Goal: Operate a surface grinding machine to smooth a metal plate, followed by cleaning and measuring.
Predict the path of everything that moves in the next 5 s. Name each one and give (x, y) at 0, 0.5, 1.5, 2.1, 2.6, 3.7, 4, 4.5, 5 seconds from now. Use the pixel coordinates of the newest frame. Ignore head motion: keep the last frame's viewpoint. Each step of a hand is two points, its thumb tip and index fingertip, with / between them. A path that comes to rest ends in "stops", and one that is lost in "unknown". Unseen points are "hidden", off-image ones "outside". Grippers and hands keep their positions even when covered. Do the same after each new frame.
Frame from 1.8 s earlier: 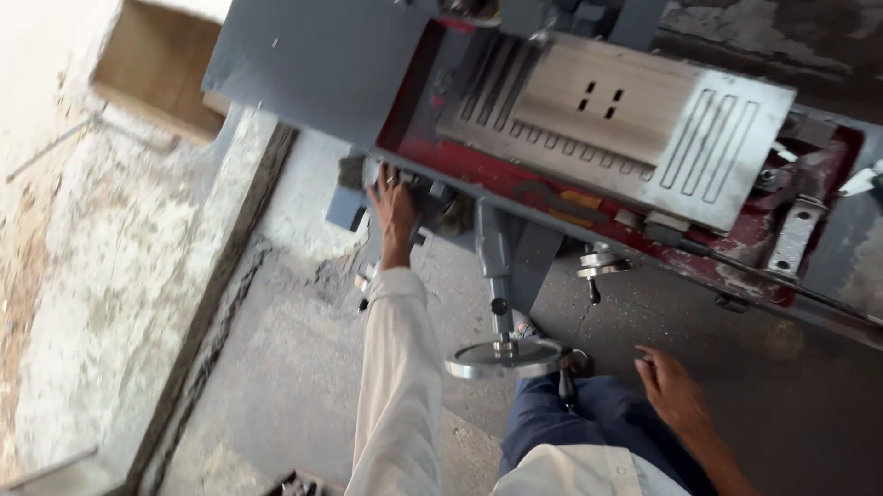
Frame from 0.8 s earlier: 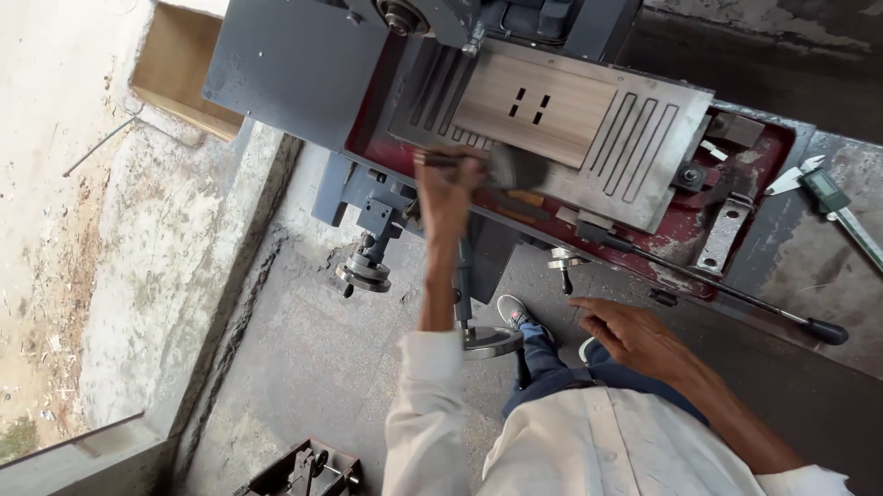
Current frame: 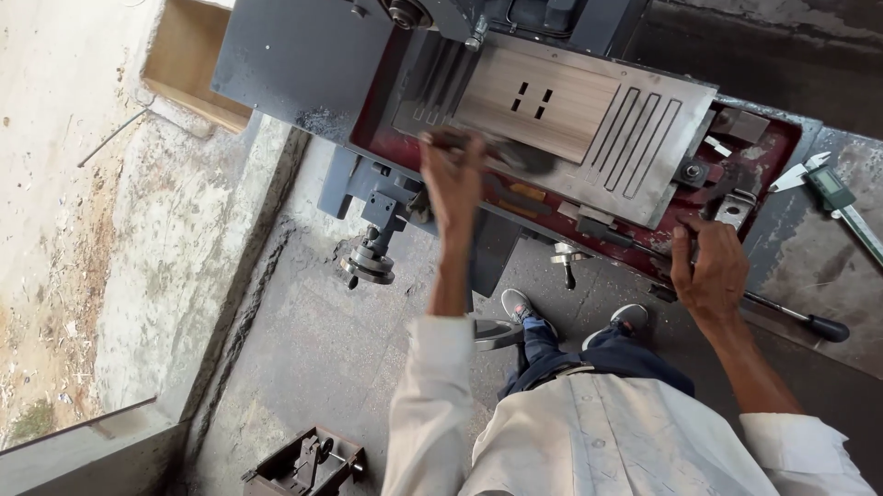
red-handled paintbrush: (490, 149) (515, 162) (632, 165) (650, 171) (764, 34) (688, 62) (759, 47) (498, 124) (488, 229)
large chrome handwheel: (486, 333) (486, 333) (486, 333) (474, 340) (475, 342) (483, 343) (478, 343) (479, 345) (467, 338)
left hand: (474, 140)/(456, 136) (479, 154)/(458, 148) (542, 236)/(540, 213) (469, 305)/(465, 308) (467, 303)/(466, 310) (476, 304)/(475, 312) (474, 302)/(474, 310) (478, 306)/(477, 314) (500, 244)/(471, 211)
right hand: (676, 231)/(685, 228) (680, 232)/(689, 227) (624, 164)/(644, 150) (644, 173)/(662, 146) (755, 57)/(766, 27) (672, 60)/(707, 31) (734, 64)/(775, 35) (503, 141)/(514, 123) (509, 234)/(488, 211)

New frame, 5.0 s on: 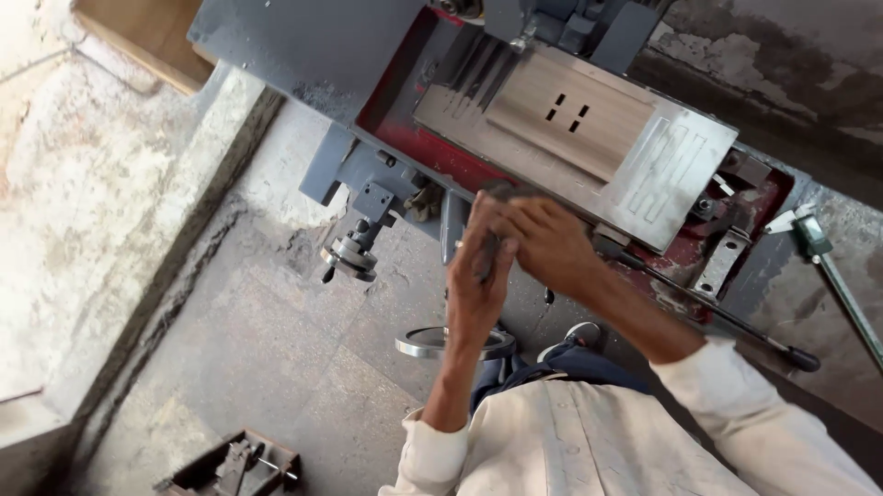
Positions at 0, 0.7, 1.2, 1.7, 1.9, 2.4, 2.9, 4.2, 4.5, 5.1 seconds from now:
red-handled paintbrush: (493, 227) (361, 104) (303, 162) (311, 139) (343, 173) (376, 184) (302, 214) (349, 131) stops
dark olive rag: (425, 201) (425, 201) (425, 201) (425, 201) (425, 201) (425, 201) (425, 201) (545, 243) (558, 180) (471, 128)
left hand: (508, 245)/(481, 206) (360, 111)/(362, 101) (317, 165)/(309, 156) (327, 150)/(321, 145) (341, 175)/(328, 166) (366, 178)/(357, 176) (313, 218)/(308, 210) (567, 306)/(570, 281) (476, 283)/(475, 269) (444, 286)/(443, 285)
right hand: (509, 234)/(493, 208) (696, 255)/(729, 241) (672, 275)/(697, 257) (628, 298)/(660, 274) (613, 312)/(643, 286) (570, 319)/(591, 292) (566, 328)/(581, 297) (574, 245)/(558, 225) (538, 219)/(546, 184) (457, 168)/(446, 148)

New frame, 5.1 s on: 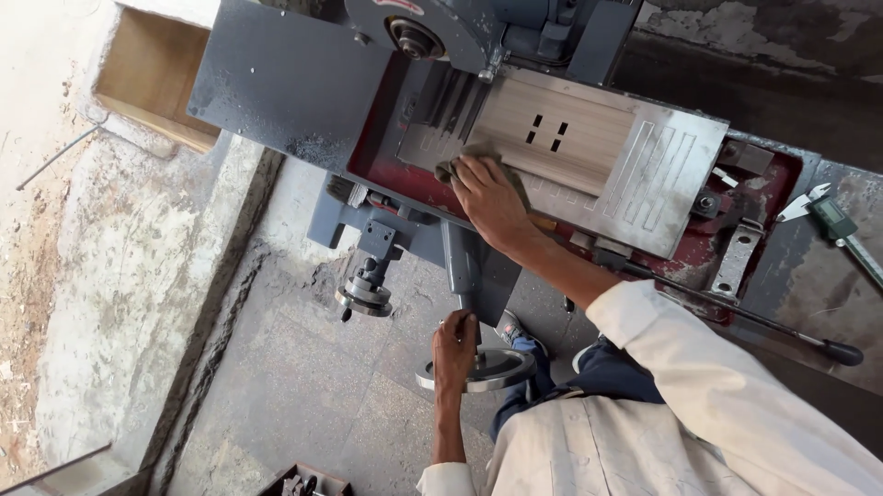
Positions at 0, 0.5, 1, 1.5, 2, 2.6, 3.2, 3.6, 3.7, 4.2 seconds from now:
dark olive rag: (472, 165) (489, 177) (555, 243) (397, 218) (408, 228) (427, 245) stops
green digital caliper: hidden hidden (825, 220) (791, 220) (795, 219) (702, 226) (670, 217) (637, 248) (629, 254) (615, 278)
left hand: (472, 317)/(471, 315) (504, 254)/(505, 260) (538, 274)/(547, 260) (404, 225)/(402, 209) (399, 209)/(391, 202) (658, 215)/(602, 181) (584, 256)/(590, 245) (551, 235)/(545, 211) (543, 241)/(539, 219) (549, 300)/(555, 249)
right hand: (467, 200)/(453, 182) (482, 199)/(478, 176) (550, 294)/(552, 248) (752, 216)/(798, 200) (747, 213)/(781, 204) (651, 240)/(673, 200) (628, 230)/(663, 193) (629, 252)/(626, 209) (629, 256)/(617, 218) (620, 277)/(609, 248)

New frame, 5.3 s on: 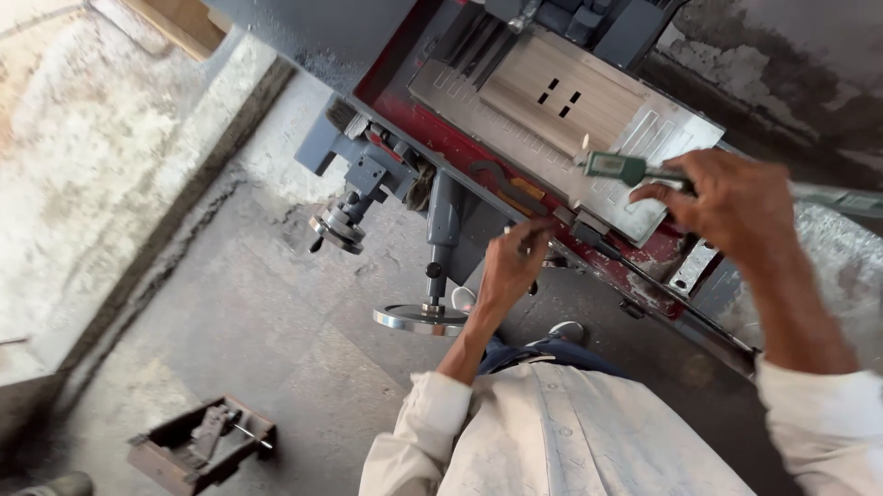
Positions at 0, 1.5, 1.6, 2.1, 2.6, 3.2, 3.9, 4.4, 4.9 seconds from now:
green digital caliper: (655, 172) (638, 82) (644, 75) (645, 68) (645, 73) (652, 218) (806, 238) (800, 211) (800, 211)
large chrome handwheel: (428, 320) (428, 320) (428, 320) (428, 320) (428, 320) (428, 320) (447, 294) (459, 293) (461, 292)
left hand: (548, 236)/(551, 224) (594, 152)/(587, 145) (594, 152)/(589, 143) (592, 151)/(587, 141) (593, 152)/(586, 139) (567, 154)/(596, 132) (452, 272)/(442, 281) (478, 291)/(467, 292) (471, 298)/(462, 298)
right hand: (642, 195)/(676, 172) (622, 119)/(631, 114) (611, 120)/(628, 114) (625, 110)/(630, 104) (612, 111)/(626, 104) (629, 234)/(640, 199) (767, 230)/(801, 227) (566, 296)/(568, 282) (556, 261)/(589, 256)

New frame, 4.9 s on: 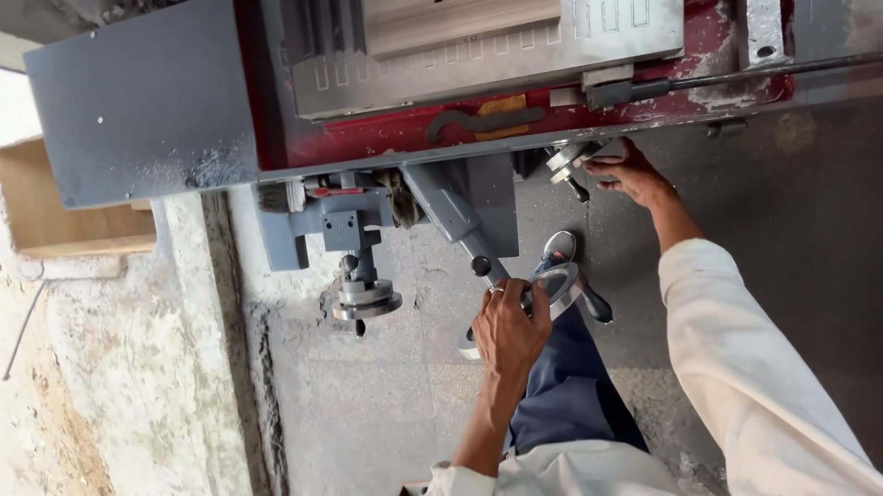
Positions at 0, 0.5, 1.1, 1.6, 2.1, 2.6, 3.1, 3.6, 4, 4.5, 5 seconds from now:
large chrome handwheel: (521, 310) (518, 308) (516, 312) (507, 315) (507, 314) (574, 278) (571, 299) (571, 299) (571, 299) (571, 299) (584, 272)
chrome handwheel with dial collar: (367, 303) (367, 303) (367, 303) (367, 303) (367, 303) (367, 303) (406, 293) (401, 297) (397, 298) (401, 289) (404, 272)
small chrome handwheel: (571, 161) (570, 163) (568, 161) (569, 163) (593, 149) (593, 149) (593, 149) (607, 147) (602, 148) (714, 84) (714, 84)
left hand: (536, 286)/(528, 290) (544, 287)/(530, 292) (544, 291)/(530, 296) (573, 305)/(535, 292) (502, 301)/(499, 308) (366, 333)/(368, 326) (423, 293)/(386, 284) (442, 301)/(411, 286) (439, 301)/(409, 286) (440, 280)/(415, 279) (460, 284)/(432, 285)
right hand: (586, 169)/(613, 135) (573, 171)/(581, 163) (549, 182)/(598, 133) (570, 188)/(603, 166) (588, 262)/(589, 307) (543, 319)/(550, 314) (652, 206)/(664, 179) (590, 169)/(623, 116) (576, 171)/(632, 127) (612, 202)/(606, 212) (655, 205)/(644, 231)

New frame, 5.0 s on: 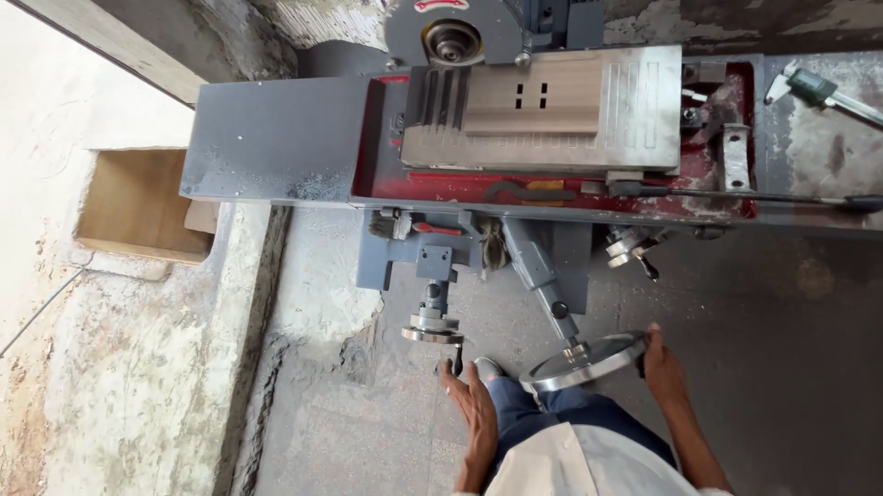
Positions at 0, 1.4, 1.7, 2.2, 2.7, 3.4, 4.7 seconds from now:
large chrome handwheel: (586, 362) (718, 386) (702, 371) (678, 363) (654, 370) (683, 361) (677, 351)
chrome handwheel with dial collar: (432, 333) (537, 355) (526, 347) (502, 340) (475, 335) (501, 333) (503, 330)
left hand: (472, 365)/(445, 362) (484, 336)/(503, 346) (467, 327)/(477, 333) (479, 332)/(479, 319) (484, 329)/(465, 315) (449, 312)/(457, 334) (474, 313)/(507, 322)
right hand: (655, 331)/(646, 357) (612, 414)/(626, 429) (719, 381)/(724, 373) (703, 361)/(709, 362) (724, 367)/(717, 372) (694, 377)/(682, 391) (675, 385)/(670, 392)

